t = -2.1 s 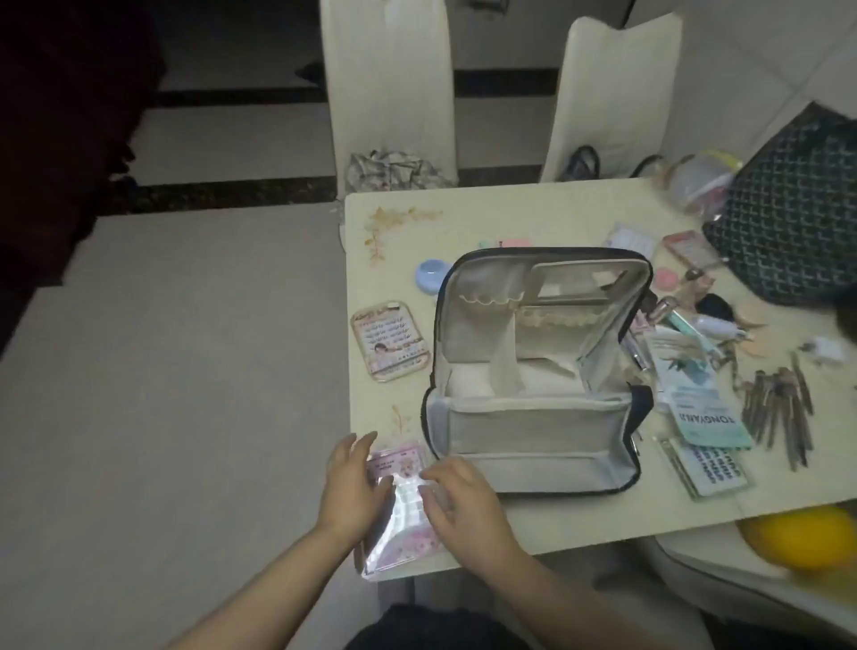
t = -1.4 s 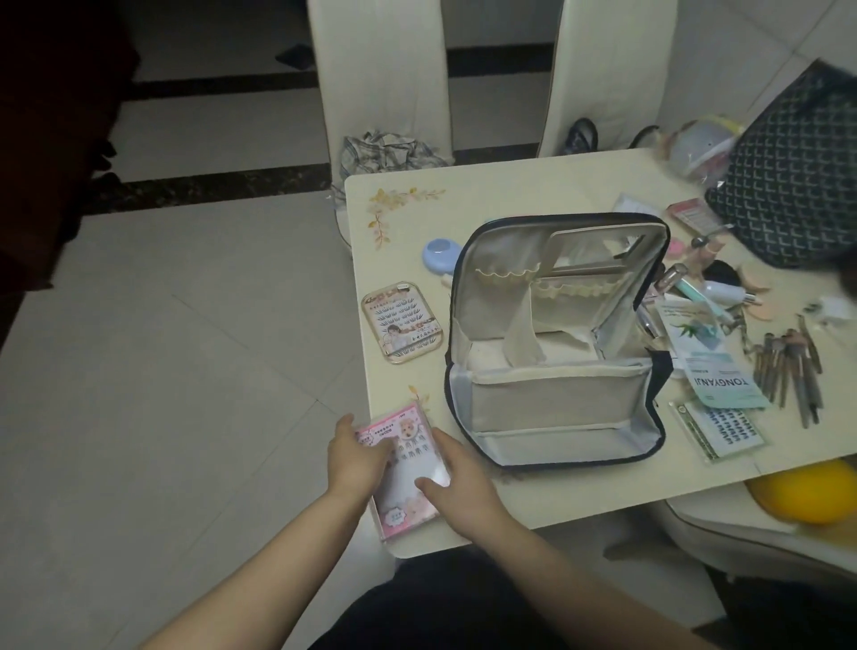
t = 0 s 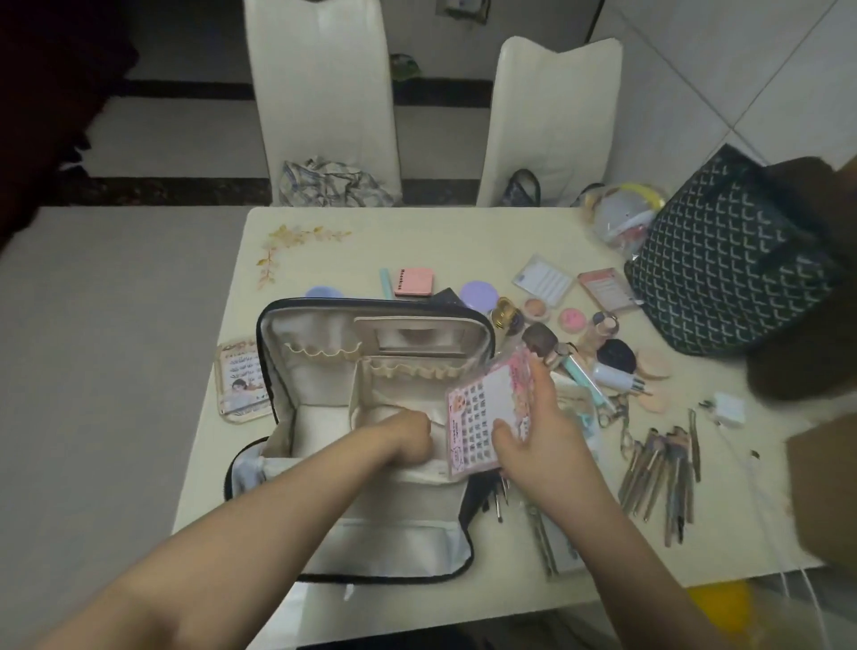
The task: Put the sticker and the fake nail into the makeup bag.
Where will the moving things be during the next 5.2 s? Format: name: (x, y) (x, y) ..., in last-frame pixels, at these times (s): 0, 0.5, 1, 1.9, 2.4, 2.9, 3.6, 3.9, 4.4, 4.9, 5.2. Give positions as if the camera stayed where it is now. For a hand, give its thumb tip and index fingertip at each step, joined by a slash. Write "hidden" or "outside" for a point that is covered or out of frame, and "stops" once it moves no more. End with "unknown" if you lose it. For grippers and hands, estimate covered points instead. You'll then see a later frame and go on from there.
white makeup bag with black trim: (368, 440) (370, 444) (380, 445) (352, 446) (355, 448) (351, 446) (318, 448) (318, 448) (336, 445) (349, 464) (352, 467)
pink false eyelash box: (490, 414) (471, 402) (464, 410) (470, 434) stops
rounded beige false eyelash case: (242, 379) (242, 379) (242, 379) (243, 356) (266, 362) (259, 363) (194, 389) (335, 385) (458, 424) (461, 430) (464, 431)
left hand: (420, 440)/(419, 434) (416, 419)/(435, 381) (415, 429)/(422, 397) (246, 380)/(251, 382) (281, 394)/(262, 350) (271, 379)/(225, 379) (139, 383)/(141, 354) (264, 372)/(284, 343) (407, 480)/(413, 432) (411, 485)/(413, 486) (433, 499)/(437, 476)
right hand: (498, 419)/(532, 345) (469, 409)/(493, 367) (458, 424)/(487, 391) (335, 439)/(360, 424) (324, 440)/(345, 423) (315, 437)/(343, 424) (270, 411)/(310, 357) (328, 399)/(328, 365) (442, 427)/(465, 413) (453, 442)/(482, 396) (447, 440)/(488, 410)

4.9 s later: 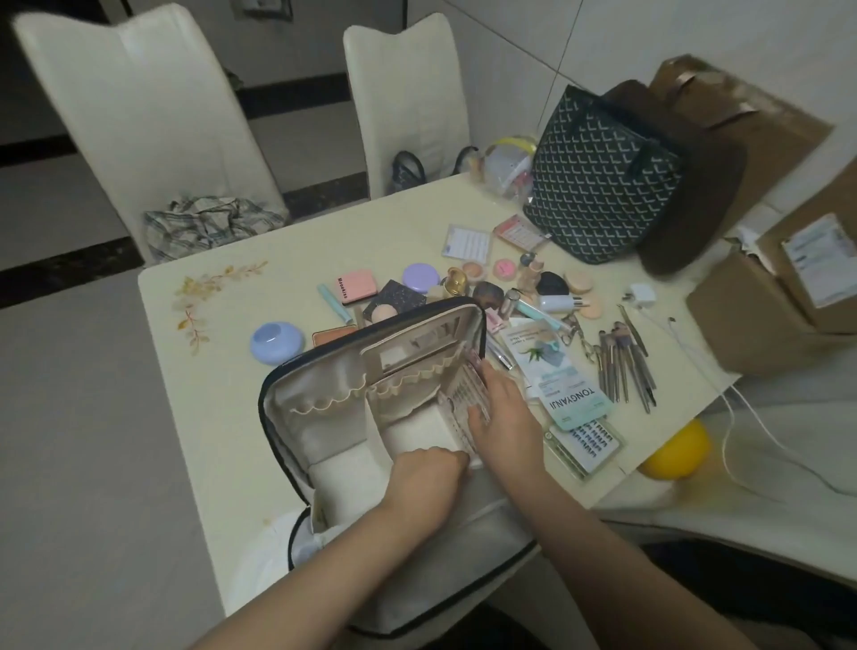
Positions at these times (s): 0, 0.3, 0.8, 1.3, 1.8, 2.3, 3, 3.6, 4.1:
white makeup bag with black trim: (395, 469) (399, 470) (412, 462) (430, 470) (432, 472) (432, 472) (420, 468) stops
teal TONGYANJI sticker pouch: (556, 375) (556, 375) (555, 366) (558, 365) (631, 350) (533, 350) (468, 345) (480, 313) (446, 327)
left hand: (459, 459)/(457, 460) (482, 461)/(472, 442) (514, 422)/(466, 377) (535, 414)/(475, 375) (547, 385)/(525, 319) (501, 396)/(479, 400) (422, 453)/(413, 409) (434, 451)/(409, 399) (430, 421)/(414, 367)
right hand: (475, 406)/(482, 355) (469, 406)/(490, 366) (562, 396)/(589, 380) (589, 380)/(576, 373) (666, 335)/(627, 319) (629, 350)/(614, 250) (485, 342)/(484, 341) (476, 326)/(473, 310) (446, 343)/(441, 331)

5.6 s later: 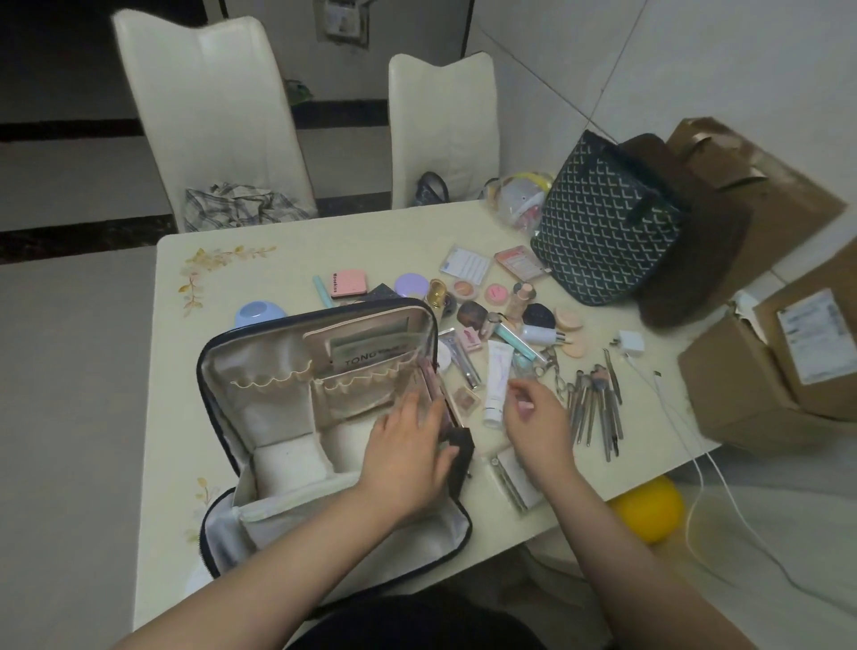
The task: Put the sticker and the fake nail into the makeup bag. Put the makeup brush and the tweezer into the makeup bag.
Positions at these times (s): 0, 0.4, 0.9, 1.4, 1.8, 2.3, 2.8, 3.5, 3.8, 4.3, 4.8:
clear greenish false eyelash box: (517, 478) (507, 470) (507, 458) (453, 360) (407, 386) (416, 420) (417, 415) stops
slim makeup brush: hidden hidden hidden hidden (568, 421) (568, 421) (568, 421) (568, 421) (568, 421) (568, 418) (546, 379)
left hand: (458, 438)/(443, 381) (480, 455)/(452, 396) (477, 456)/(445, 396) (418, 427)/(401, 396) (388, 394)/(410, 397) (404, 385)/(418, 399) (406, 407)/(415, 419) (445, 441)/(418, 377) (467, 467)/(435, 381) (472, 452)/(442, 384) (483, 424)/(442, 380)
right hand: (509, 393)/(507, 381) (496, 485)/(526, 432) (524, 456)/(525, 414) (470, 358)/(489, 329) (400, 398)/(407, 356) (408, 421)/(405, 383) (424, 424)/(413, 379) (560, 449)/(571, 449) (559, 450)/(566, 460) (553, 451)/(561, 457) (525, 417)/(527, 418)

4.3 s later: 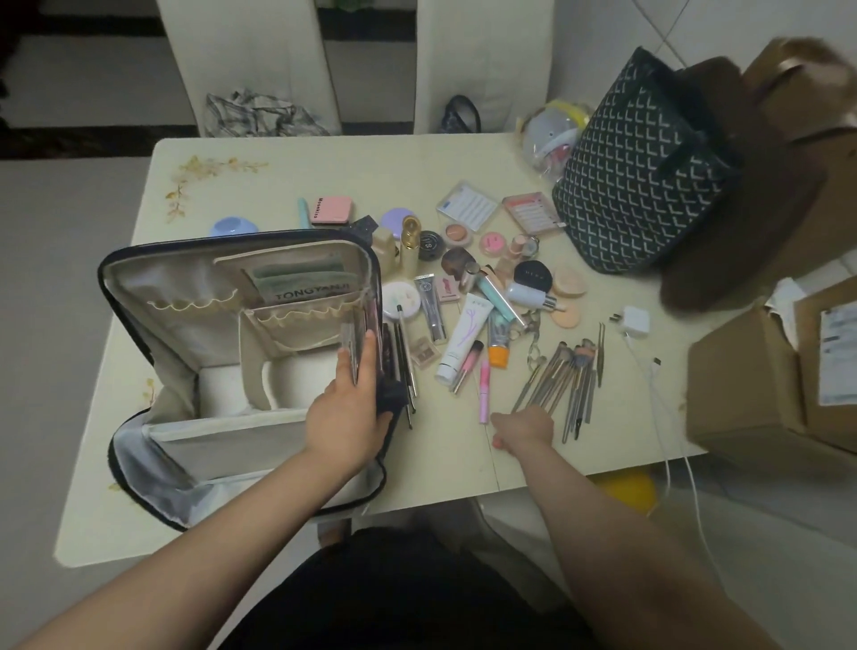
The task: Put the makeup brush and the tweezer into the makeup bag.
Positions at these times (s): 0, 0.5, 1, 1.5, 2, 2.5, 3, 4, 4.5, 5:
white makeup bag with black trim: (252, 378) (252, 378) (252, 378) (263, 386) (261, 380) (262, 379) (290, 395) (301, 400) (304, 404) (309, 404)
slim makeup brush: (528, 389) (494, 343) (312, 312) (330, 282) (300, 305) (298, 321) (298, 321) (298, 321) (298, 321) hidden
rose-gold makeup brush: hidden hidden hidden hidden hidden (545, 380) (545, 380) (480, 325) (351, 308) (328, 301)
left hand: (390, 404)/(366, 327) (397, 377)/(367, 324) (301, 331)/(309, 312) (259, 428)/(243, 403) (285, 399)/(279, 374) (273, 413)/(297, 407) (324, 434)/(367, 387) (322, 438)/(362, 399) (324, 425)/(350, 395) (319, 427)/(352, 392)
right hand: (499, 419)/(505, 427) (451, 378)/(451, 380) (318, 345)/(312, 321) (271, 271)/(278, 286) (256, 303)/(272, 298) (323, 311)/(326, 312) (539, 403)/(542, 408) (469, 336)/(469, 346) (323, 326)/(322, 330) (304, 321)/(301, 320)

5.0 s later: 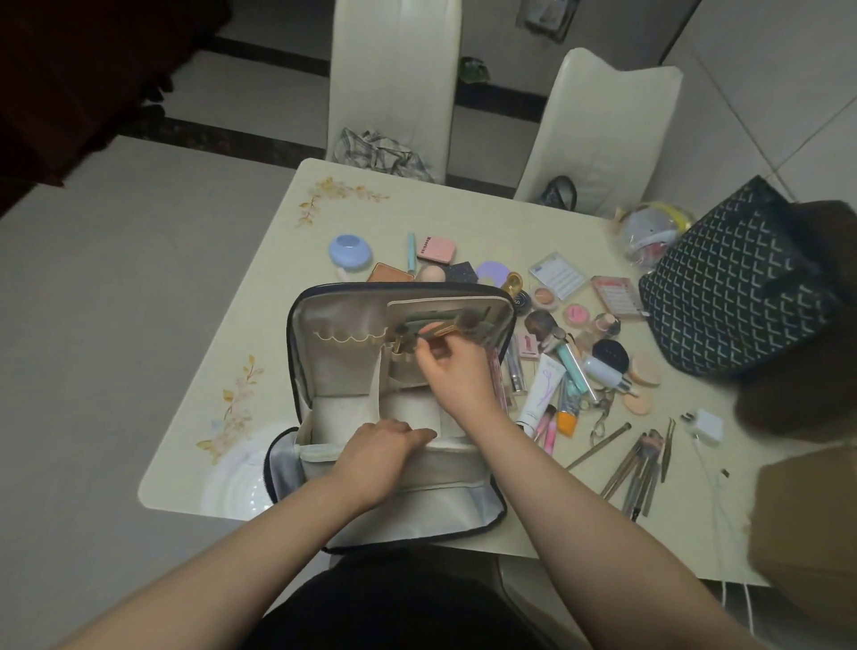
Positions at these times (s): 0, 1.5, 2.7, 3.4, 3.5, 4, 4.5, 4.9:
rose-gold makeup brush: (441, 331) (407, 337) hidden hidden hidden hidden hidden hidden
thin brown makeup brush: (599, 446) (599, 446) (596, 446) (461, 342) (452, 342) (421, 354) (423, 344) hidden
left hand: (401, 442)/(435, 419) (405, 346)/(409, 325) (407, 348)/(406, 336) (401, 355)/(410, 345) (400, 353)/(410, 345) (424, 351)/(415, 342) (419, 354)/(423, 340) (421, 344)/(424, 339)
right hand: (421, 343)/(417, 342) (405, 336)/(409, 332) (587, 439)/(596, 451) (448, 357)/(446, 357) (439, 357)/(435, 358) (427, 371)/(417, 363) (433, 362)/(424, 343) (586, 380)/(583, 374)

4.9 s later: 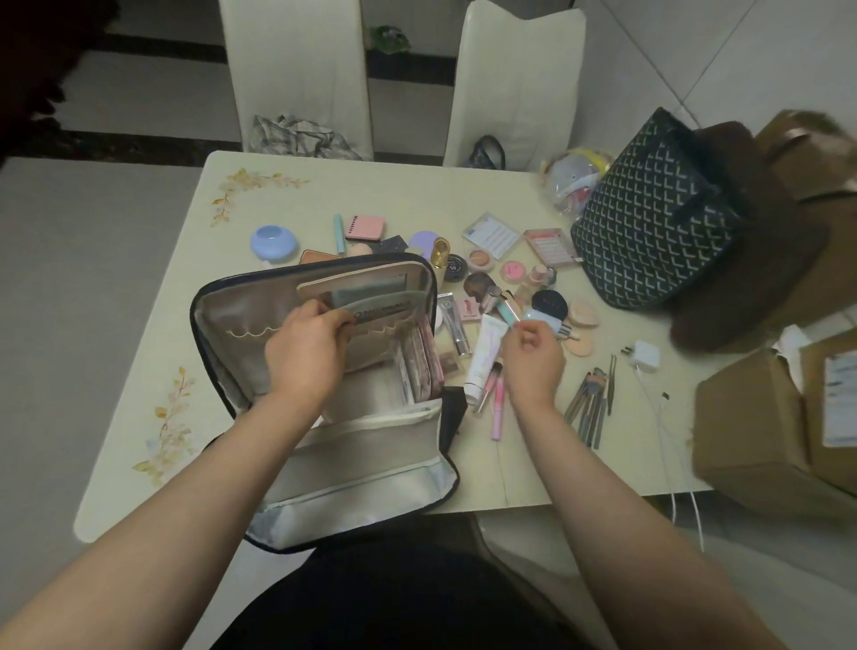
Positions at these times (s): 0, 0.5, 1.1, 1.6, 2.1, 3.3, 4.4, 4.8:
fluffy orange-tipped makeup brush: (589, 399) (589, 399) (587, 379) (418, 309) (350, 315) hidden hidden hidden
thin gold makeup brush: (574, 405) (574, 405) (574, 405) (574, 405) (574, 405) hidden (527, 300) (404, 296)
left hand: (344, 322)/(348, 318) (345, 327)/(349, 321) (346, 331)/(350, 325) (337, 341)/(345, 327) (337, 331)/(343, 324) (355, 328)/(352, 316) (340, 328)/(345, 313) (337, 336)/(348, 317)
right hand: (516, 330)/(513, 325) (584, 418)/(594, 426) (566, 382)/(564, 401) (389, 326)/(388, 331) (349, 340)/(347, 342) (521, 347)/(515, 352) (514, 303)/(516, 306) (391, 312)/(386, 314)

